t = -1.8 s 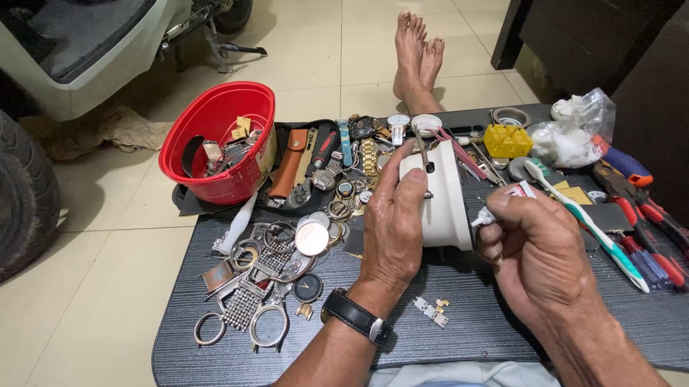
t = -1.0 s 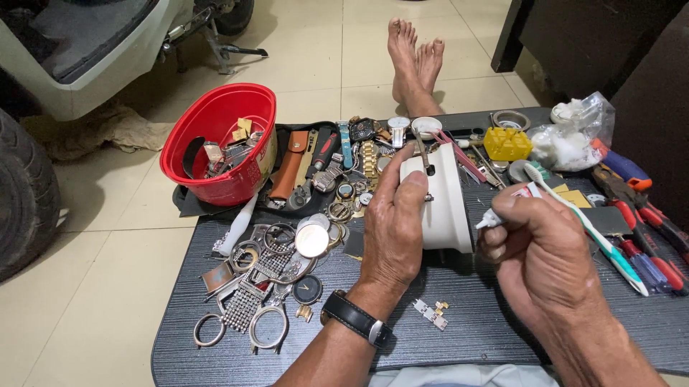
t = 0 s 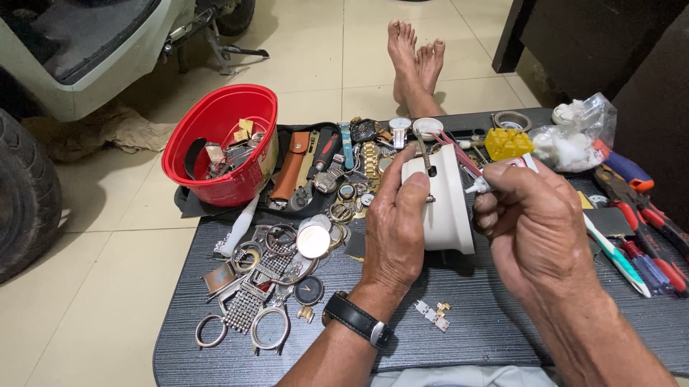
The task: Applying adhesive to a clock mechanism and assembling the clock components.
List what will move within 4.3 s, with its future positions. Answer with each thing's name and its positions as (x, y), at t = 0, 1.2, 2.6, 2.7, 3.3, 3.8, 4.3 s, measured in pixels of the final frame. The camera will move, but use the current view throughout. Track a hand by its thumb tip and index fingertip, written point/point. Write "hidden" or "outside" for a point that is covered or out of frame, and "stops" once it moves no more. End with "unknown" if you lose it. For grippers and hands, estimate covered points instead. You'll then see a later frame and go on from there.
small red and white glue tube: (497, 175) (508, 228) (509, 207) (509, 204) (509, 214) (504, 186) (500, 217)
right hand: (500, 170)/(493, 169) (507, 224)/(501, 228) (510, 199)/(504, 202) (508, 198)/(503, 199) (509, 207)/(505, 211) (515, 177)/(509, 175) (499, 210)/(497, 217)

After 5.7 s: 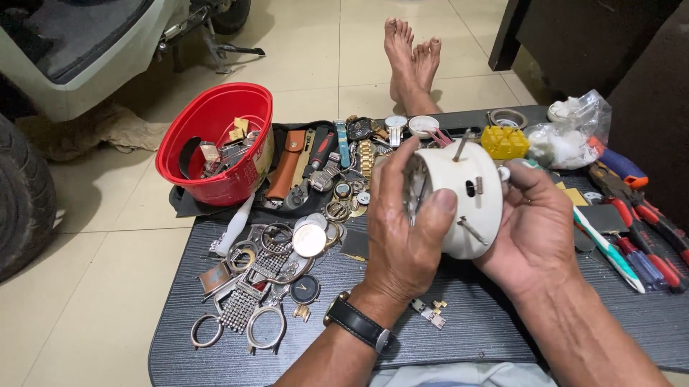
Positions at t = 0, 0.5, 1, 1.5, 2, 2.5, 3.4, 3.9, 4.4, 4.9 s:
white round clock case: (458, 199) (466, 202) (454, 205) (446, 204) stops
small red and white glue tube: (506, 172) (518, 168) (503, 164) (506, 214) (502, 228) (498, 233) (494, 224) (493, 216) (492, 203) (488, 193)
left hand: (447, 196)/(418, 140) (456, 219)/(434, 141) (441, 205)/(429, 150) (437, 190)/(422, 151) stops
right hand: (509, 168)/(484, 160) (525, 163)/(515, 161) (512, 154)/(515, 152) (518, 196)/(516, 206) (508, 211)/(512, 218) (504, 214)/(506, 221) (504, 208)/(501, 213) (506, 201)/(504, 208) (505, 188)/(499, 191) (502, 177)/(500, 180)

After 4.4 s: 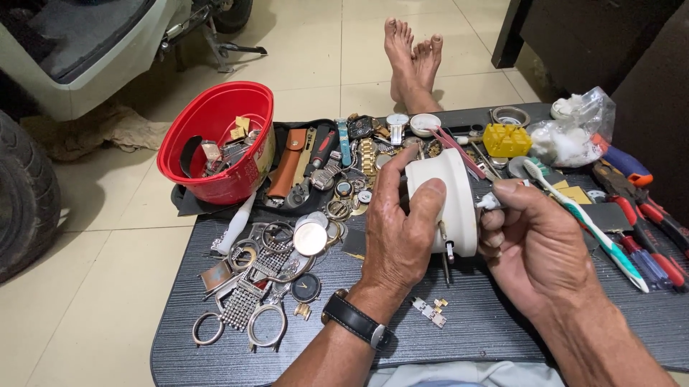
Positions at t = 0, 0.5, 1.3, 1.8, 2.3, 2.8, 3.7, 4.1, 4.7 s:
small red and white glue tube: (492, 200) (488, 189) (484, 169) (485, 175) (490, 196) (493, 217) (495, 236) (494, 235) (506, 199)
right hand: (505, 185)/(500, 187) (502, 174)/(501, 176) (501, 155)/(498, 161) (500, 161)/(500, 162) (501, 178)/(504, 178) (503, 198)/(505, 203) (500, 215)/(498, 221) (498, 212)/(497, 220) (521, 182)/(517, 181)

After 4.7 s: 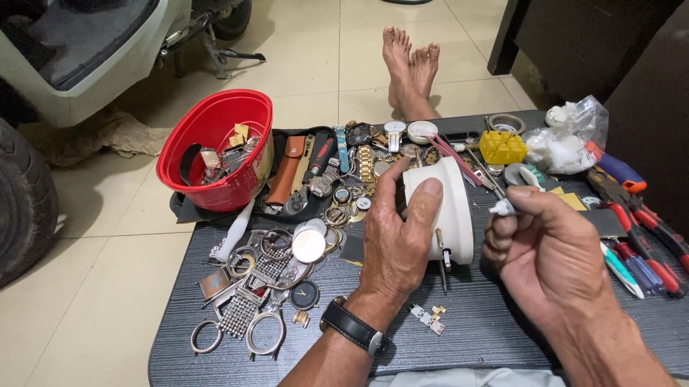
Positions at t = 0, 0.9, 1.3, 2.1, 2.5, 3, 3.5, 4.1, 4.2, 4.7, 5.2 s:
small red and white glue tube: (504, 207) (486, 196) (484, 191) (484, 190) (481, 179) (490, 206) (484, 190) (480, 177) (480, 173) (492, 192) (483, 189)
right hand: (519, 190)/(515, 189) (500, 181)/(501, 178) (499, 177)/(498, 177) (498, 173)/(499, 174) (497, 165)/(493, 166) (500, 189)/(505, 187) (497, 173)/(495, 177) (494, 160)/(492, 169) (494, 159)/(491, 164) (505, 173)/(504, 175) (495, 171)/(496, 176)

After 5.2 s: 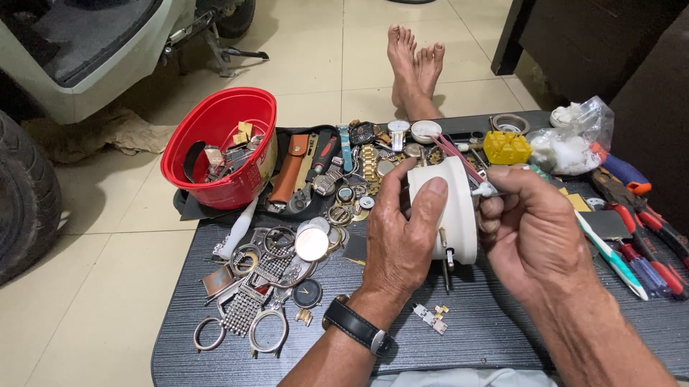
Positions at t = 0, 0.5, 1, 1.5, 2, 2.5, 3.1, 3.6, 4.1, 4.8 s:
small red and white glue tube: (487, 189) (494, 176) (493, 212) (495, 211) (495, 224) (493, 234) (487, 195) (498, 182) stops
right hand: (500, 171)/(500, 177) (510, 162)/(508, 166) (504, 195)/(507, 199) (505, 193)/(512, 197) (502, 204)/(500, 210) (499, 212)/(501, 221) (497, 176)/(500, 180) (512, 168)/(519, 176) (508, 175)/(509, 182) (512, 170)/(511, 177)

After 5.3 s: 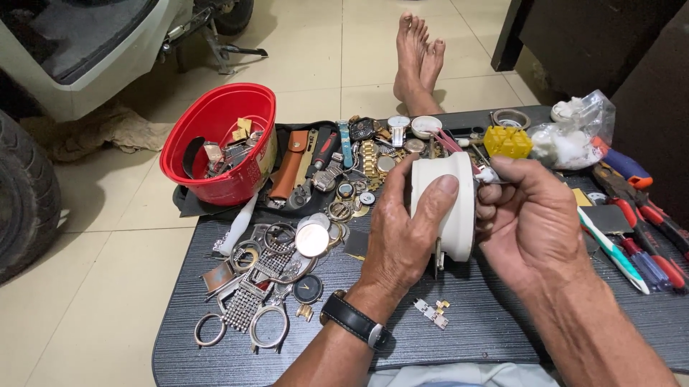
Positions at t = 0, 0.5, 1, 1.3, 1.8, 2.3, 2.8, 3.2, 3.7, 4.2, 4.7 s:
small red and white glue tube: (488, 174) (486, 163) (488, 156) (483, 156) (483, 157) (498, 155) (489, 155) (487, 150) (481, 149) (483, 152) (492, 160)
right hand: (504, 161)/(501, 167) (502, 151)/(496, 158) (509, 145)/(498, 149) (499, 147)/(490, 152) (500, 151)/(491, 157) (515, 149)/(511, 154) (507, 148)/(496, 151) (507, 142)/(497, 144) (499, 142)/(490, 141) (499, 142)/(496, 143) (506, 149)/(507, 147)

